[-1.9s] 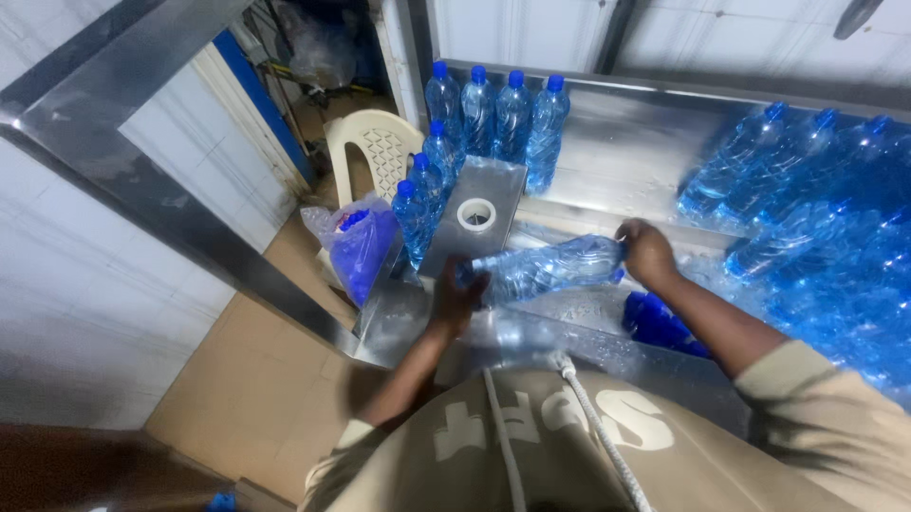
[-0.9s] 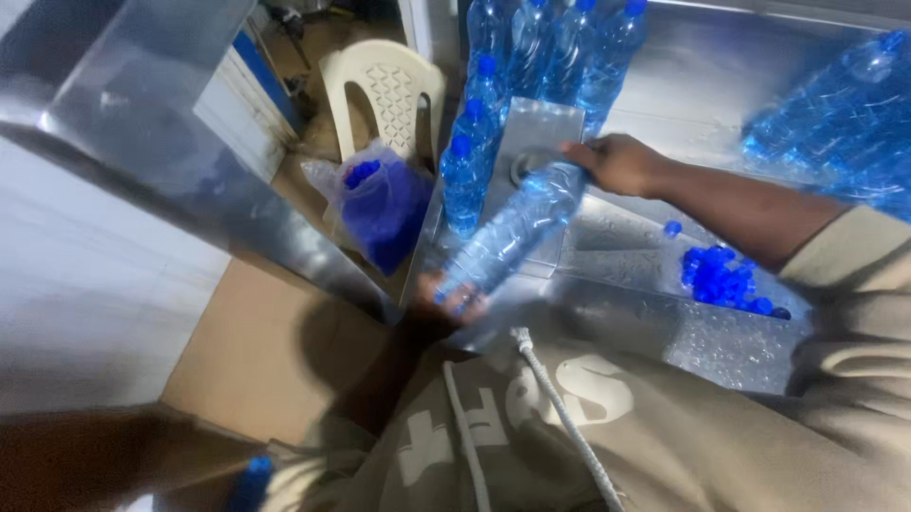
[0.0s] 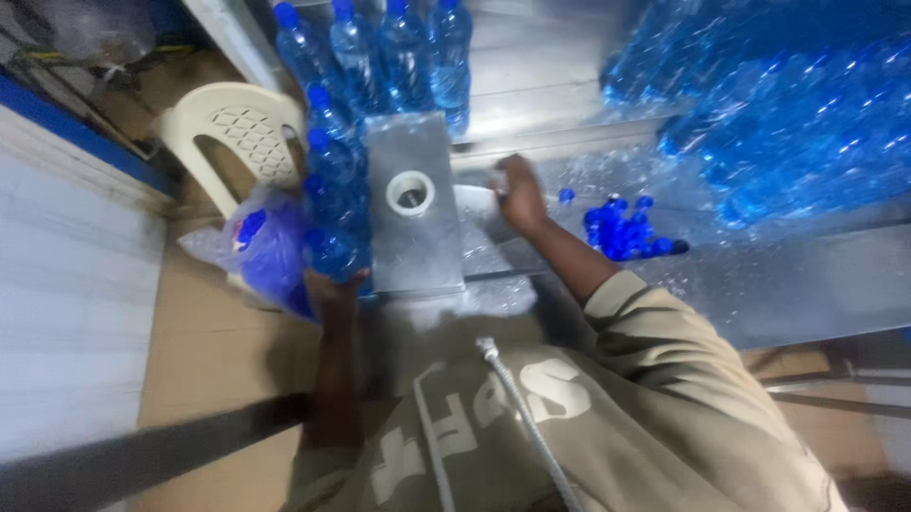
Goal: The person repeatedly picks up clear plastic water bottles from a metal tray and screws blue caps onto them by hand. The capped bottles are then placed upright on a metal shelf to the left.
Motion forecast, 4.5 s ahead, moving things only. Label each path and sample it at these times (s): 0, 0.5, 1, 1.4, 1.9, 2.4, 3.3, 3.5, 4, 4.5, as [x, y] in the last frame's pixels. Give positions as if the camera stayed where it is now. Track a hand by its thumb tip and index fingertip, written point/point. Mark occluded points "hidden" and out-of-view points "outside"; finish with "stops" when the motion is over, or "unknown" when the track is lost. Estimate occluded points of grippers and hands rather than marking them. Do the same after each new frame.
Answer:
clear water bottle with blue cap: hidden hidden [721, 129] [704, 165] [618, 216] [612, 245] [582, 244] [548, 234] [421, 120] [355, 63]
left hand: [375, 259]/[345, 237] [374, 254]/[301, 244] [460, 238]/[404, 211] [521, 209]/[522, 220] [485, 212]/[496, 225] [496, 245]/[495, 249] [563, 319]/[555, 297] [511, 301]/[527, 305] [453, 125]/[387, 102] [390, 92]/[313, 74]
right hand: [479, 187]/[478, 157] [668, 98]/[648, 108] [729, 57]/[728, 57] [684, 118]/[677, 103] [676, 137]/[652, 138] [662, 174]/[645, 156] [625, 136]/[614, 168] [608, 139]/[614, 180] [423, 127]/[450, 102] [568, 216]/[576, 208]

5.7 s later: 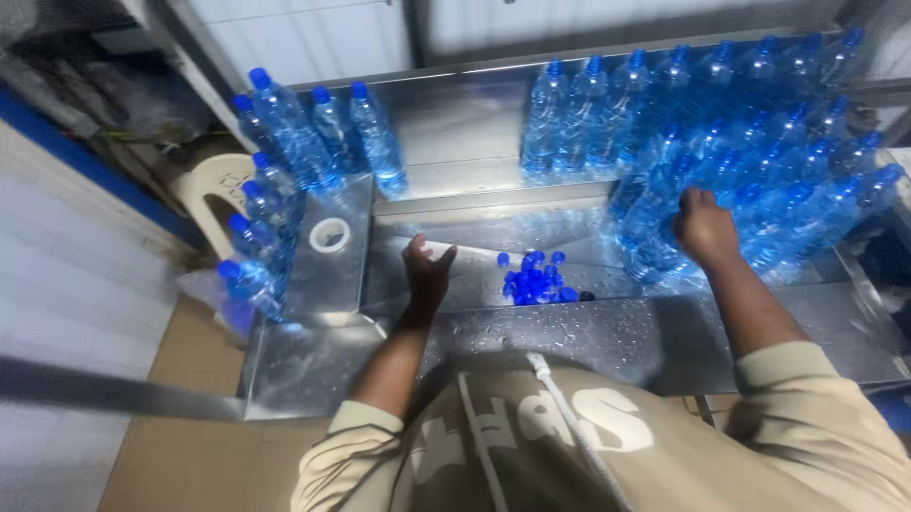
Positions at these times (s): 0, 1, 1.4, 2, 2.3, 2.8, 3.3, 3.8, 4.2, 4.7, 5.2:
clear water bottle with blue cap: [660, 242] [455, 267] [392, 273] [408, 253] [391, 197] [316, 135] [316, 130] [325, 128] stops
clear water bottle with blue cap: [544, 119] [544, 119] [544, 119] [544, 119] [544, 119] [544, 119] [544, 119] [530, 127] [542, 138] [508, 245] [515, 259]
left hand: [464, 241]/[430, 223] [388, 260]/[410, 282] [357, 290]/[358, 251] [392, 326]/[369, 311] [401, 267]/[388, 264] [386, 185]/[332, 162] [371, 173]/[327, 174] [368, 207]/[349, 207] [402, 243]/[383, 238] [435, 243]/[446, 257] [440, 240]/[440, 245]
right hand: [668, 218]/[677, 205] [521, 237]/[530, 205] [473, 266]/[489, 232] [530, 187]/[537, 221] [465, 126]/[483, 160] [316, 121]/[354, 129] [470, 269]/[485, 253] [546, 59]/[560, 45] [539, 79]/[544, 62] [567, 193]/[546, 181] [603, 242]/[597, 231]

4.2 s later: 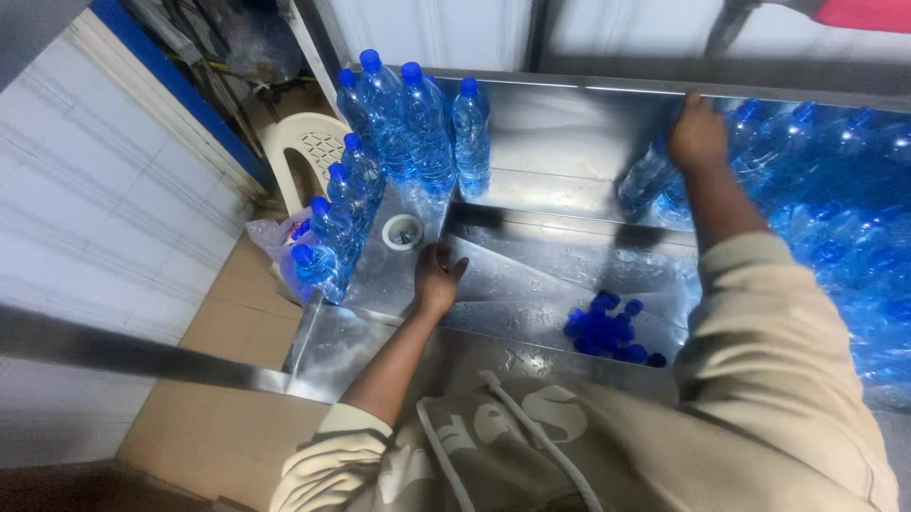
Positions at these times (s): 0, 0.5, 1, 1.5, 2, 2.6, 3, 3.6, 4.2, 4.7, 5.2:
clear water bottle with blue cap: [652, 174] [586, 287] [593, 309] [544, 302] [475, 259] [379, 153] [375, 145] [367, 146] stops
clear water bottle with blue cap: hidden hidden hidden hidden hidden hidden hidden hidden [776, 280] [754, 278] [722, 289]
left hand: [472, 255]/[453, 245] [507, 265]/[513, 278] [516, 268]/[512, 267] [462, 270]/[464, 266] [420, 327]/[431, 290] [415, 192]/[366, 159] [400, 185]/[351, 152] [439, 204]/[389, 180] [547, 239]/[522, 213] [539, 253]/[512, 228] [525, 248]/[503, 252]
right hand: [670, 110]/[681, 91] [674, 254]/[653, 235] [707, 326]/[698, 307] [652, 305]/[648, 291] [557, 233]/[560, 215] [345, 103]/[373, 75] [420, 177]/[454, 168] [608, 292]/[603, 294] [805, 226]/[856, 225] [795, 235]/[798, 227] [704, 263]/[709, 239]

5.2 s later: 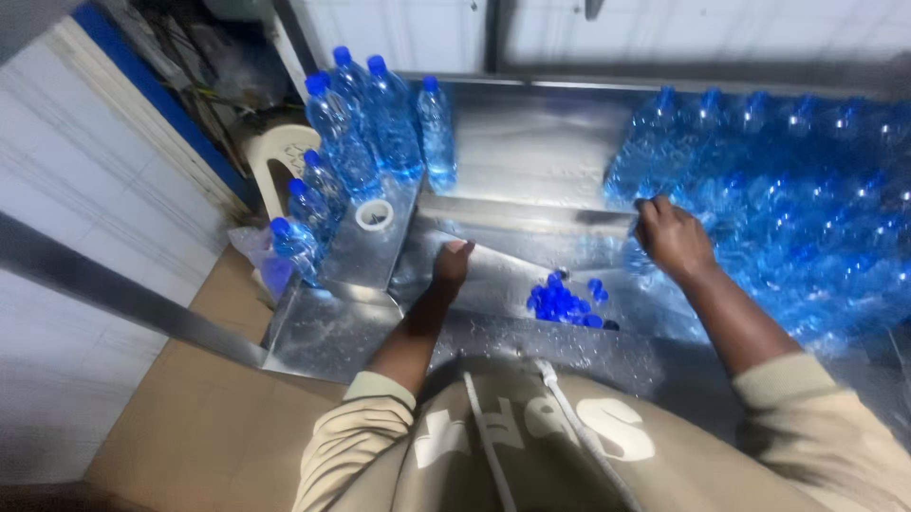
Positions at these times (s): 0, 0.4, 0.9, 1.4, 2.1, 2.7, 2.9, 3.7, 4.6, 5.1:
clear water bottle with blue cap: [648, 245] [501, 239] [444, 261] [430, 238] [374, 163] [375, 140] stops
clear water bottle with blue cap: hidden hidden hidden hidden hidden hidden hidden hidden [647, 288] [483, 277]
left hand: [483, 230]/[466, 238] [443, 232]/[444, 242] [414, 265]/[402, 246] [383, 245]/[392, 253] [424, 239]/[417, 216] [435, 206]/[422, 183] [429, 208]/[416, 183] [502, 228]/[488, 208] [521, 273]/[537, 276] [422, 270]/[414, 269]
right hand: [636, 228]/[638, 207] [581, 205]/[562, 200] [505, 248]/[513, 238] [529, 214]/[530, 227] [410, 124]/[422, 124] [407, 166]/[441, 141] [497, 236]/[507, 224] [608, 298]/[614, 290] [679, 267]/[674, 249] [570, 245]/[558, 234]

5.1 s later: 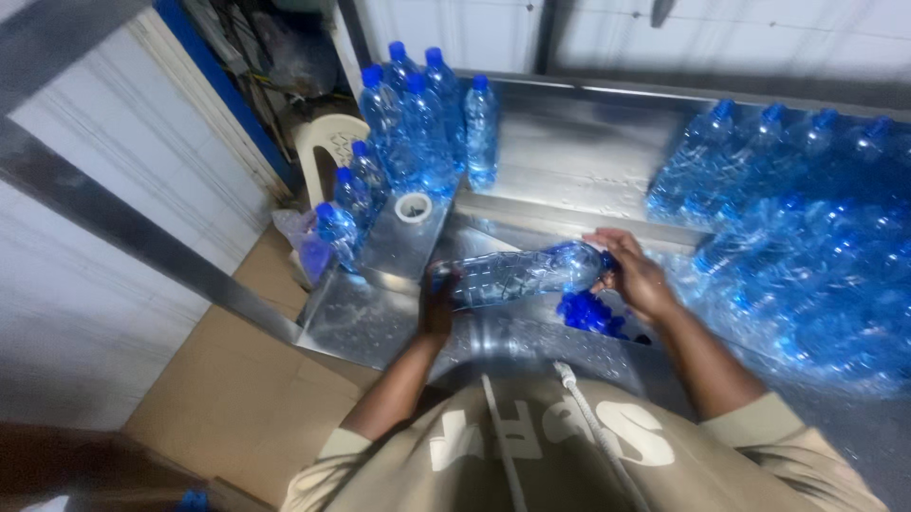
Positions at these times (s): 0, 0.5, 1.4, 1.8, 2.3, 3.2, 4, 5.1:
clear water bottle with blue cap: [520, 276] [455, 257] [397, 196] [362, 188] [360, 181] [346, 171] stops
clear water bottle with blue cap: hidden hidden hidden hidden hidden [732, 242] [519, 274] [427, 280]
left hand: [460, 262]/[451, 261] [402, 255]/[404, 252] [403, 258]/[359, 224] [399, 202]/[355, 173] [395, 191]/[321, 164] [508, 260]/[452, 217] [466, 269]/[446, 265] [379, 309]/[392, 322]
right hand: [611, 253]/[599, 241] [537, 212]/[536, 215] [465, 151]/[465, 155] [396, 163]/[406, 133] [627, 300]/[624, 281] [740, 192]/[745, 183] [608, 246]/[595, 245] [526, 211]/[525, 238]

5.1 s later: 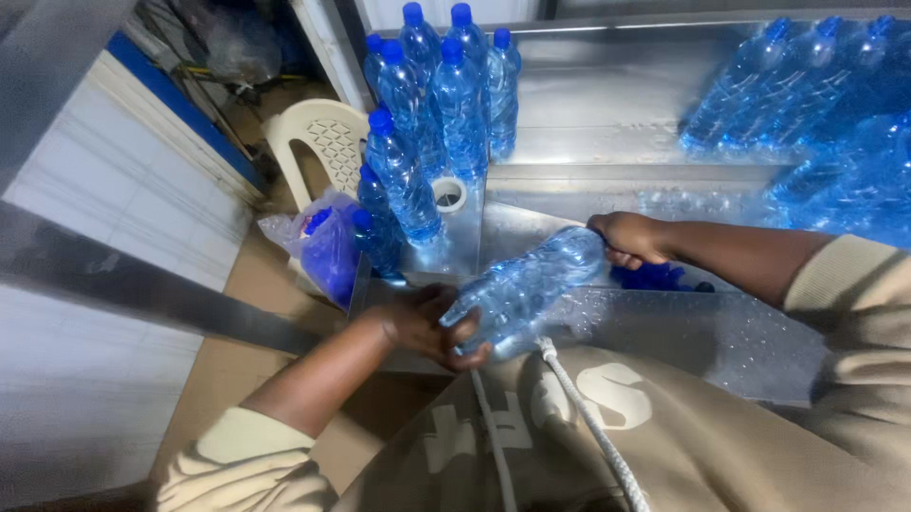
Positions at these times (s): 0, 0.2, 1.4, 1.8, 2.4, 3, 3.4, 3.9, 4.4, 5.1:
clear water bottle with blue cap: [524, 289] [491, 225] [448, 188] stops
clear water bottle with blue cap: hidden hidden hidden [859, 198] [777, 224] [567, 267] [501, 279] [480, 288] [461, 272] [404, 233]
left hand: [471, 328]/[490, 340] [477, 284]/[446, 268] [561, 236]/[521, 219] [605, 250]/[587, 226] [595, 248]/[568, 244] [516, 298]/[488, 291] [461, 313]/[427, 301] [400, 301]/[407, 298] [391, 289]/[393, 285] [444, 260]/[383, 247]
right hand: [589, 187]/[589, 215] [544, 161]/[557, 179] [659, 246]/[654, 236] [884, 141]/[905, 137] [762, 198]/[769, 190] [649, 207]/[628, 214] [571, 216]/[566, 236] [545, 237]/[548, 228] [542, 208]/[540, 225] [388, 209]/[420, 202]

